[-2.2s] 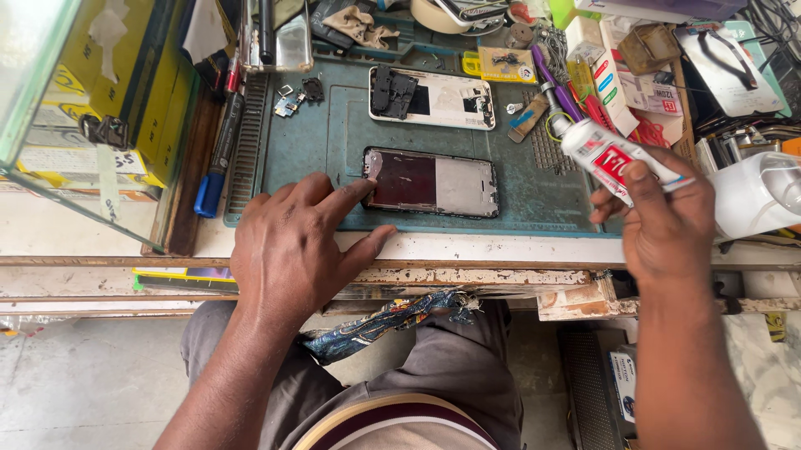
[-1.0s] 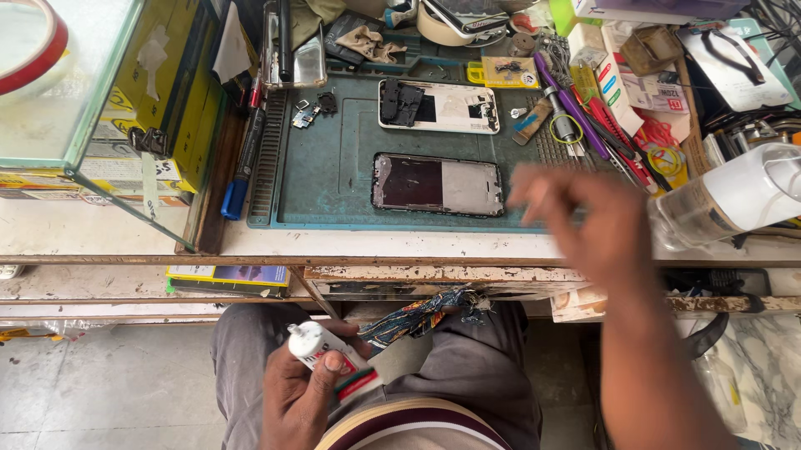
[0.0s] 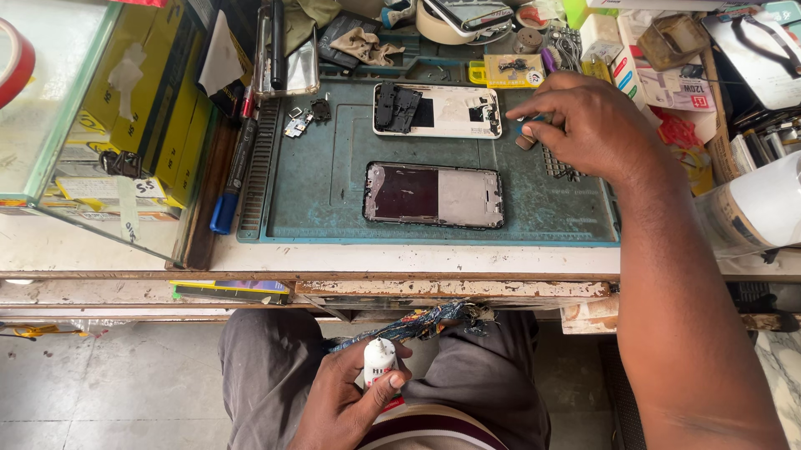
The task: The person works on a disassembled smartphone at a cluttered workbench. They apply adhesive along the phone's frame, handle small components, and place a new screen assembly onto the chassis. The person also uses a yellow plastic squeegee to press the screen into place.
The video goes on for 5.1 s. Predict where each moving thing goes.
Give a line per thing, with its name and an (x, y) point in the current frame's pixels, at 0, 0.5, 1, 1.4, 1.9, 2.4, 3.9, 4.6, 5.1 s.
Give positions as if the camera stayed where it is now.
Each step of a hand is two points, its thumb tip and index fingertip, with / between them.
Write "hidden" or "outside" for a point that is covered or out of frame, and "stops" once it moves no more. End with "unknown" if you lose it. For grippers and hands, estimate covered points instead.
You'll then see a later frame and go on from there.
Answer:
white and red glue tube: (382, 369) (374, 371) (375, 370) (370, 369) (367, 369) (356, 372) (372, 371) (372, 368) (376, 380)
small white glue cap: hidden hidden hidden hidden hidden (585, 46) (423, 327) (422, 329) (410, 362)
left hand: (404, 375)/(404, 363) (400, 376)/(401, 364) (399, 376)/(400, 362) (396, 374)/(396, 362) (394, 375)/(394, 362) (383, 375)/(384, 356) (402, 381)/(393, 361) (402, 380)/(390, 365) (404, 397)/(396, 362)
right hand: (529, 130)/(516, 116) (514, 139)/(511, 126) (533, 130)/(524, 123) (534, 124)/(527, 116) (530, 116)/(526, 107) (563, 62)/(569, 40) (419, 340)/(407, 324) (418, 341)/(407, 327) (408, 369)/(405, 355)

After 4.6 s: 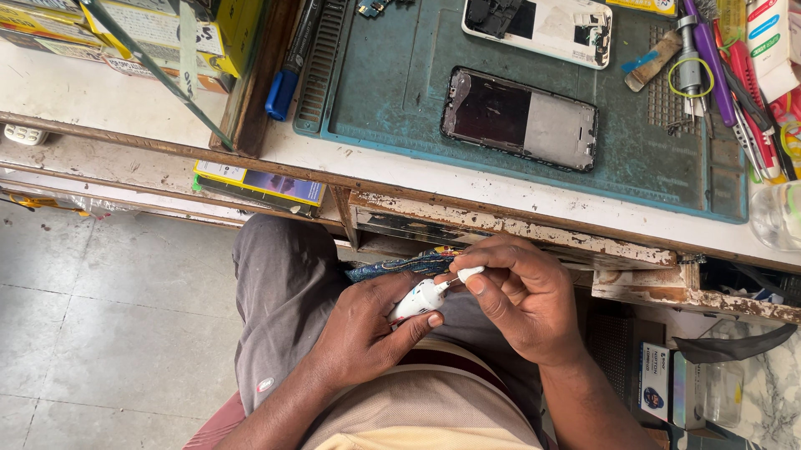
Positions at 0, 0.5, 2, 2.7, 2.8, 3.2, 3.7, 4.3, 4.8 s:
white and red glue tube: (414, 304) (417, 317) (448, 236) outside outside (745, 21) stops
small white glue cap: (471, 273) (449, 305) (516, 217) hidden hidden hidden hidden (748, 78) (748, 78)
left hand: (441, 321)/(424, 304) (441, 339)/(432, 302) (474, 268)/(466, 201) (424, 130)/(415, 112) (424, 130)/(416, 114) (423, 133)/(415, 120) (422, 129)/(415, 117) (404, 144)/(417, 97) (403, 145)/(410, 102)
right hand: (473, 284)/(461, 268) (453, 312)/(451, 297) (532, 225)/(538, 187) outside outside (783, 56)/(789, 84) (700, 54)/(736, 41) (470, 99)/(463, 82) (457, 107)/(449, 90)

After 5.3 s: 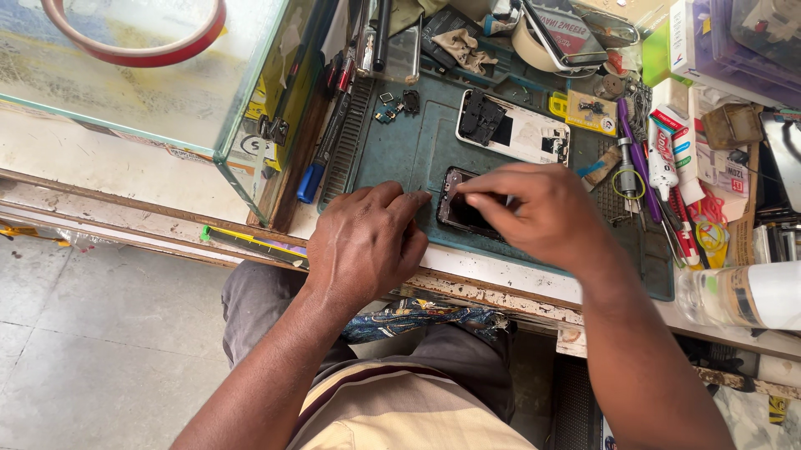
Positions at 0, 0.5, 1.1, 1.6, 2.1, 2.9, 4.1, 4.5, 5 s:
black and silver phone chassis: (482, 207) (482, 207) (482, 207) (482, 207) (492, 217) (489, 211) (496, 208) (505, 207) (507, 206)
left hand: (413, 229)/(418, 196) (417, 222)/(423, 180) (406, 227)/(419, 157) (398, 230)/(414, 158) (415, 226)/(418, 153) (414, 217)/(415, 168) (411, 224)/(413, 166) (425, 227)/(413, 162) (463, 213)/(443, 196)
right hand: (472, 200)/(466, 187) (557, 263)/(575, 187) (474, 213)/(475, 135) (464, 216)/(452, 125) (466, 217)/(456, 132) (468, 214)/(458, 134) (470, 209)/(461, 152) (481, 205)/(467, 148) (486, 206)/(472, 146)

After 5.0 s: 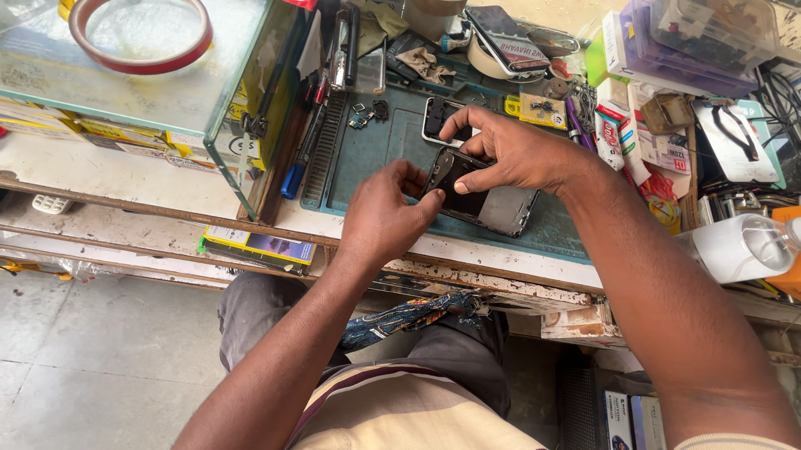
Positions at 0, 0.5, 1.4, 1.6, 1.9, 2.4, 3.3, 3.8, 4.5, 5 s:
black and silver phone chassis: (481, 195) (484, 197) (479, 192) (476, 187) (483, 169) (470, 177) (370, 261) (364, 250) (368, 249) (394, 226)
yellow-backed replacement screen: hidden hidden hidden hidden hidden hidden outside outside outside (575, 22)
left hand: (439, 197)/(421, 186) (435, 195)/(424, 192) (432, 178)/(422, 180) (438, 170)/(426, 172) (450, 143)/(438, 147) (440, 142)/(430, 142) (336, 224)/(331, 225) (336, 222)/(335, 214) (341, 221)/(341, 213) (357, 198)/(354, 190)
right hand: (460, 191)/(443, 141) (460, 193)/(438, 149) (454, 181)/(438, 130) (454, 175)/(441, 118) (471, 149)/(462, 87) (461, 147)/(459, 83) (335, 15)/outside (340, 17)/outside outside (593, 37)/outside

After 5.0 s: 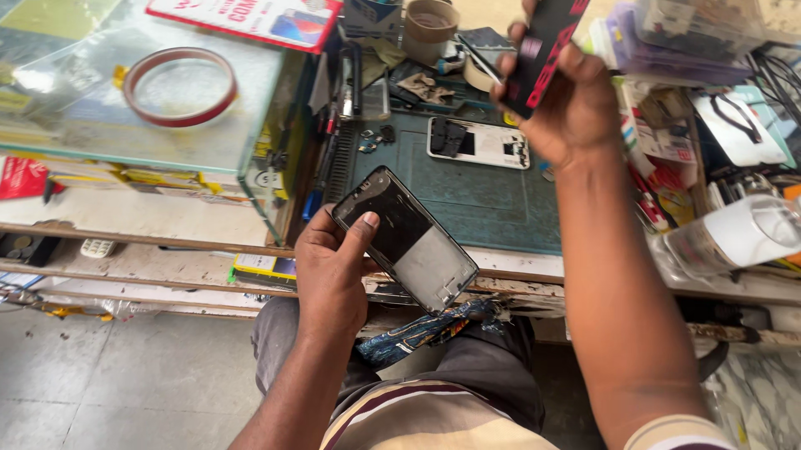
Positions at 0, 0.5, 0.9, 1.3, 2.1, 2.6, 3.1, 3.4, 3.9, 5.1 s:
black and silver phone chassis: (404, 238) (416, 207) (425, 187) (437, 179) (460, 186) (480, 168) (479, 165) (475, 165) (465, 168) (427, 159)
yellow-backed replacement screen: (546, 44) (545, 105) (577, 127) (597, 196) (598, 229) (619, 224) (627, 221) (617, 224) (612, 225) (661, 150)
left hand: (370, 217)/(367, 211) (384, 178)/(384, 172) (391, 161)/(392, 159) (407, 156)/(407, 151) (428, 159)/(426, 158) (423, 155)/(440, 143) (455, 180)/(433, 131) (458, 182)/(438, 125) (452, 181)/(430, 122) (414, 166)/(394, 122)
right hand: (566, 53)/(536, 20) (577, 97)/(546, 89) (634, 127)/(563, 99) (564, 228)/(565, 182) (487, 261)/(550, 206) (505, 249)/(575, 201) (507, 254)/(580, 203) (502, 259)/(572, 204) (494, 261)/(559, 203) (674, 175)/(648, 137)

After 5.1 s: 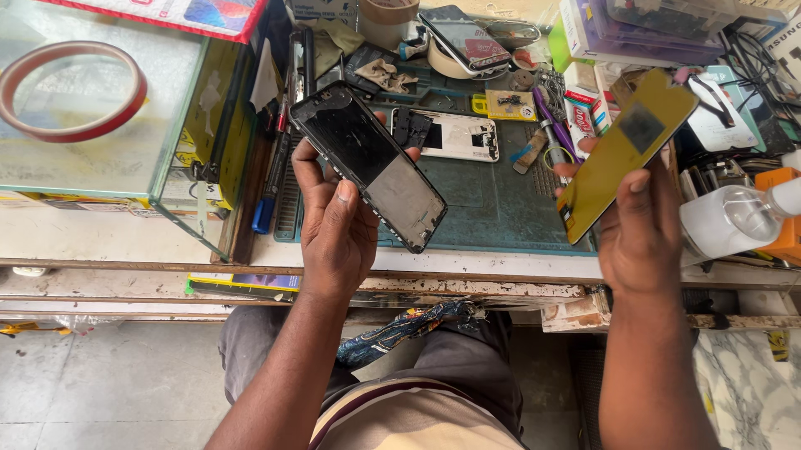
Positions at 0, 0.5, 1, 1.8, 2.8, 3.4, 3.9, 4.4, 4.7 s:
black and silver phone chassis: (368, 167) (377, 180) (374, 181) (382, 186) (406, 193) (404, 190) (397, 190) (391, 189) (390, 189)
yellow-backed replacement screen: (625, 153) (603, 164) (555, 212) (536, 226) (487, 220) (452, 206) (434, 198) (421, 193) (417, 191)
left hand: (351, 179)/(329, 124) (366, 200)/(339, 138) (369, 208)/(335, 141) (387, 224)/(345, 152) (409, 230)/(371, 158) (412, 233)/(372, 152) (407, 230)/(370, 154) (409, 222)/(370, 154) (406, 221)/(370, 155)
right hand: (641, 176)/(614, 129) (603, 215)/(595, 133) (558, 267)/(553, 173) (532, 291)/(541, 185) (478, 278)/(488, 178) (439, 254)/(460, 166) (421, 235)/(439, 158) (401, 230)/(431, 154) (400, 234)/(429, 154)

